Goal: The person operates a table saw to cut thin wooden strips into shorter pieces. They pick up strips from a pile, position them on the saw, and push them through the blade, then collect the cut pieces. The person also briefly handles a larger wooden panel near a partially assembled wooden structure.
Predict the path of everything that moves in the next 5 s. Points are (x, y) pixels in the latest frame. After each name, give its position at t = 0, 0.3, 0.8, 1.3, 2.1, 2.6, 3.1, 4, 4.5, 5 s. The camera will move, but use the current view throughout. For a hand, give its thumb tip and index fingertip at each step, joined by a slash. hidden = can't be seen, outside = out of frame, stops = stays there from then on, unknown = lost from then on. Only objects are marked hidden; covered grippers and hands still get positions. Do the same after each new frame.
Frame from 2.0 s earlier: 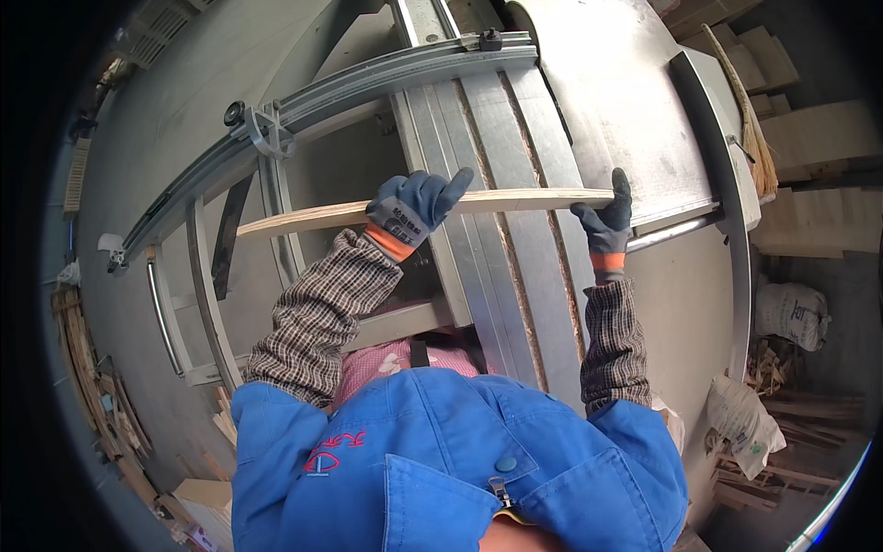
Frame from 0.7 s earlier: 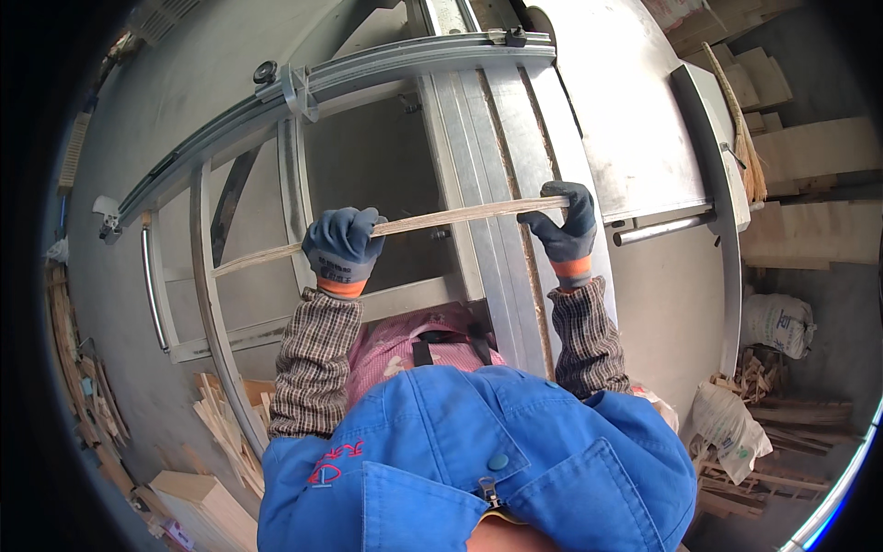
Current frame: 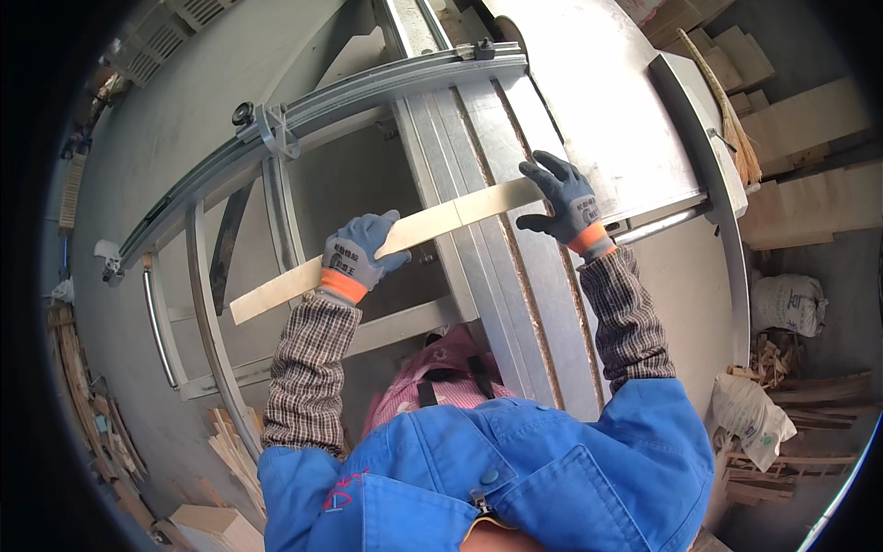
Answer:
long thin wooden strip: (400, 235) (450, 187) (476, 111) (499, 90) (490, 81) (488, 82) (488, 82) (447, 84) (440, 90) (440, 90)
short wooden block: hidden hidden hidden hidden hidden hidden hidden (580, 93) (436, 262) (318, 334)
metal sliding saw table with fence: (497, 241) (497, 241) (497, 241) (494, 219) (494, 205) (500, 198) (502, 193) (508, 183) (507, 211) (507, 211)
left hand: (405, 258)/(394, 215) (450, 211)/(439, 180) (471, 134)/(469, 103) (490, 114)/(489, 86) (485, 101)/(470, 57) (486, 100)/(467, 58) (486, 101)/(465, 59) (474, 100)/(463, 61) (449, 257)/(445, 241) (329, 332)/(302, 325)
right hand: (525, 219)/(525, 166) (560, 186)/(557, 161) (575, 132)/(572, 108) (580, 111)/(578, 90) (573, 98)/(574, 76) (572, 96)/(573, 78) (571, 96)/(573, 77) (588, 105)/(592, 114) (451, 299)/(446, 292) (448, 338)/(462, 332)

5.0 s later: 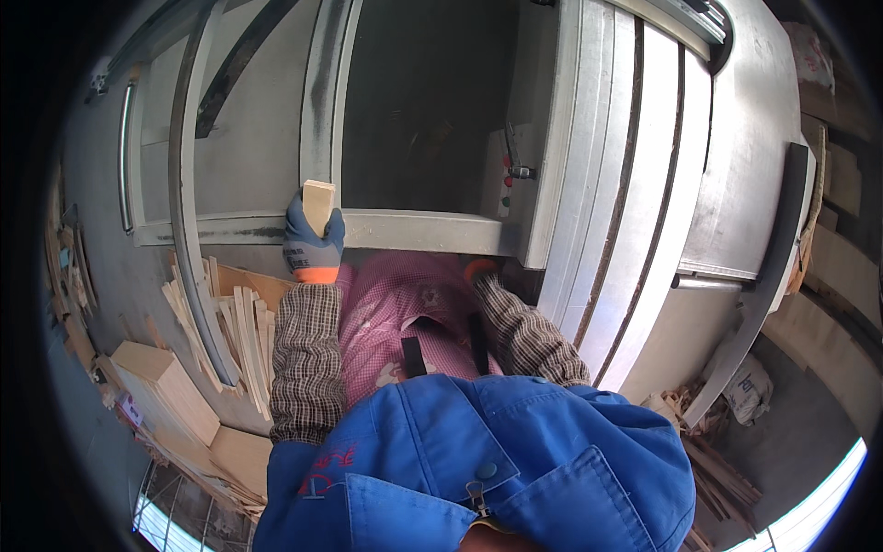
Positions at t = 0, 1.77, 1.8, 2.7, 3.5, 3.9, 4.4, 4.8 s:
short wooden block: (317, 210) (222, 402) (220, 400) (204, 396) (197, 362) (213, 361) (217, 364) (235, 359)
metal sliding saw table with fence: (628, 179) (271, 395) (276, 396) (431, 369) (456, 402) stops
left hand: (334, 211)/(301, 192) (213, 402)/(214, 393) (211, 402)/(212, 392) (198, 396)/(196, 383) (182, 353)/(198, 338) (205, 348)/(211, 338) (205, 345)/(214, 350) (225, 352)/(227, 340)
right hand: (460, 252)/(477, 250) (217, 293)/(235, 277) (217, 290)/(235, 277) (253, 289)/(283, 267) (297, 297)/(303, 287) (518, 300)/(508, 295) (532, 275)/(526, 269) (399, 288)/(396, 287)

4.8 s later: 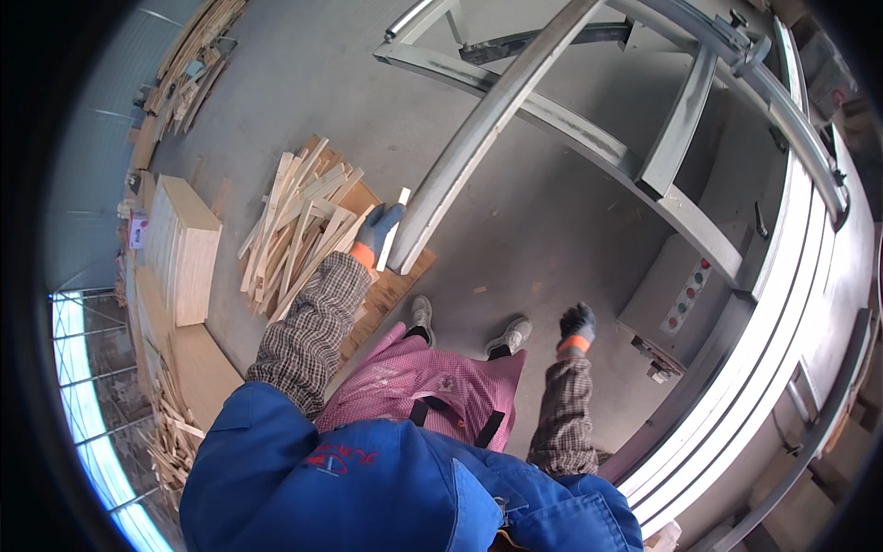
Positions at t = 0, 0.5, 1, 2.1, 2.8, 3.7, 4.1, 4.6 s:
short wooden block: (393, 229) (349, 254) (310, 171) outside outside outside outside outside
left hand: (400, 208)/(400, 207) (355, 279)/(353, 250) (316, 186)/(314, 170) (322, 11)/(323, 11) outside outside outside outside
right hand: (583, 304)/(577, 303) (361, 236)/(364, 241) (310, 148)/(314, 155) outside outside outside outside outside

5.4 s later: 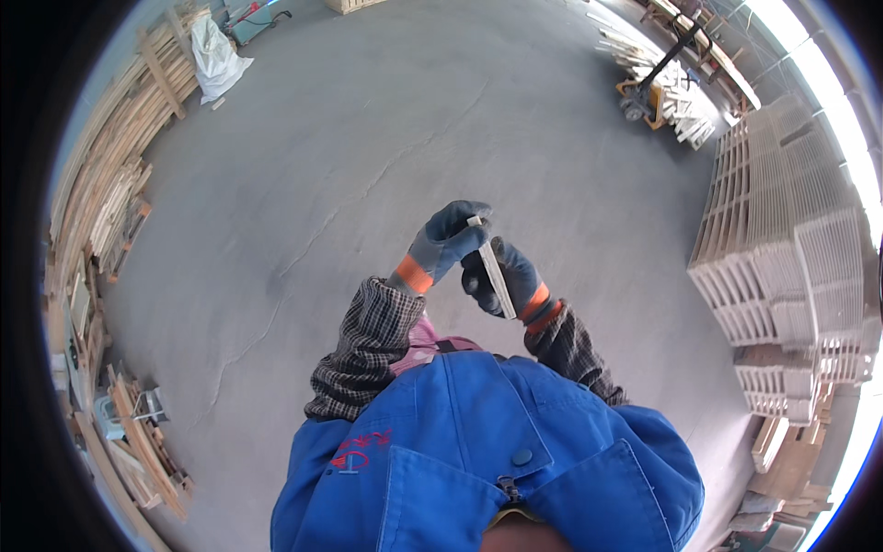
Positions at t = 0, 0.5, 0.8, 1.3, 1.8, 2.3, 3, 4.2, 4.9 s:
short wooden block: (493, 268) (473, 72) (462, 23) outside outside outside outside outside outside
left hand: (479, 231)/(485, 215) (467, 62)/(468, 59) (457, 16)/(457, 15) outside outside outside outside outside outside
right hand: (501, 239)/(469, 259) (474, 67)/(465, 73) (465, 26)/(457, 33) outside outside outside outside outside outside

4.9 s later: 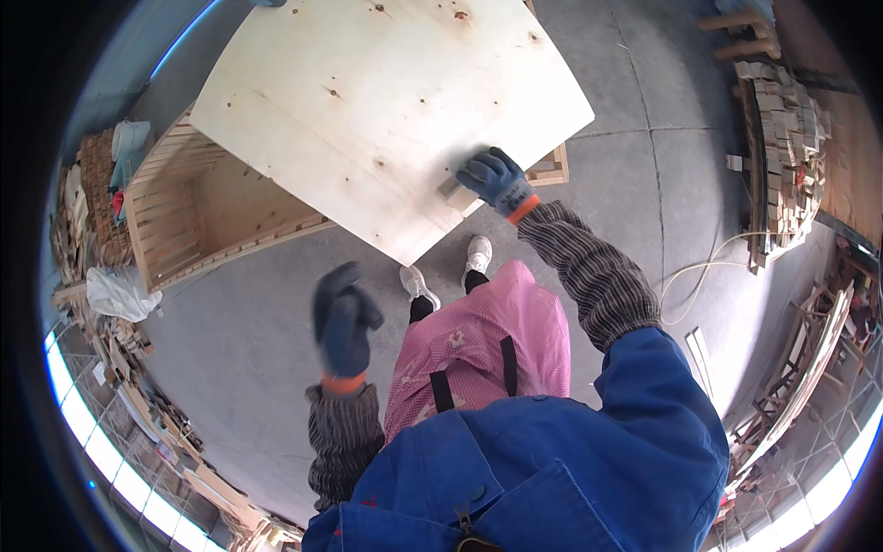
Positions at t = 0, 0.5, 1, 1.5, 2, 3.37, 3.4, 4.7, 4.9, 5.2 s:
short wooden block: (466, 186) (462, 184) (449, 174) (300, 145) hidden hidden hidden hidden hidden hidden
plywood panel: (393, 103) (415, 113) (414, 92) (275, 120) (189, 172) (144, 195) (144, 196) (134, 194) (143, 189) (142, 191)
left hand: (350, 291)/(360, 268) (410, 225)/(430, 220) (370, 230)/(390, 221) (247, 300)/(257, 307) (197, 352)/(201, 351) (135, 297)/(138, 296) (135, 296)/(138, 296) (135, 286)/(139, 286) (134, 290)/(138, 289) (135, 294)/(137, 293)
right hand: (479, 182)/(459, 173) (476, 204)/(459, 169) (474, 171)/(450, 153) (342, 131)/(279, 101) (130, 170)/(139, 124) (77, 182)/(89, 154) (78, 183)/(90, 156) (69, 183)/(79, 154) (76, 171)/(85, 138) (73, 174)/(83, 143)

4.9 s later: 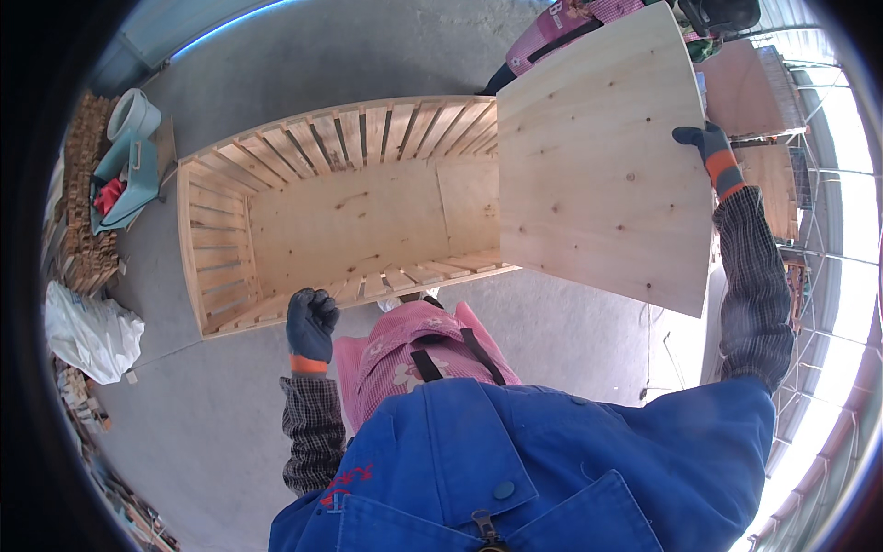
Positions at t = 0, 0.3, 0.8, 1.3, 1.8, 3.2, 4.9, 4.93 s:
short wooden block: hidden hidden hidden hidden hidden (531, 333) (513, 337) (514, 338)
plywood panel: (604, 168) (605, 169) (610, 175) (666, 287) (658, 371) (525, 312) (503, 326) (504, 326)
left hand: (306, 296)/(313, 297) (301, 304)/(309, 304) (303, 302)/(312, 303) (312, 285)/(320, 291) (320, 374)/(323, 382) (348, 429)/(343, 436) (517, 346)/(504, 333) (518, 346)/(505, 334)
right hand: (675, 129)/(676, 120) (673, 125)/(672, 117) (685, 126)/(684, 119) (767, 301)/(764, 282) (698, 421)/(705, 405) (522, 345)/(538, 333) (513, 343)/(516, 339) (514, 346)/(517, 340)

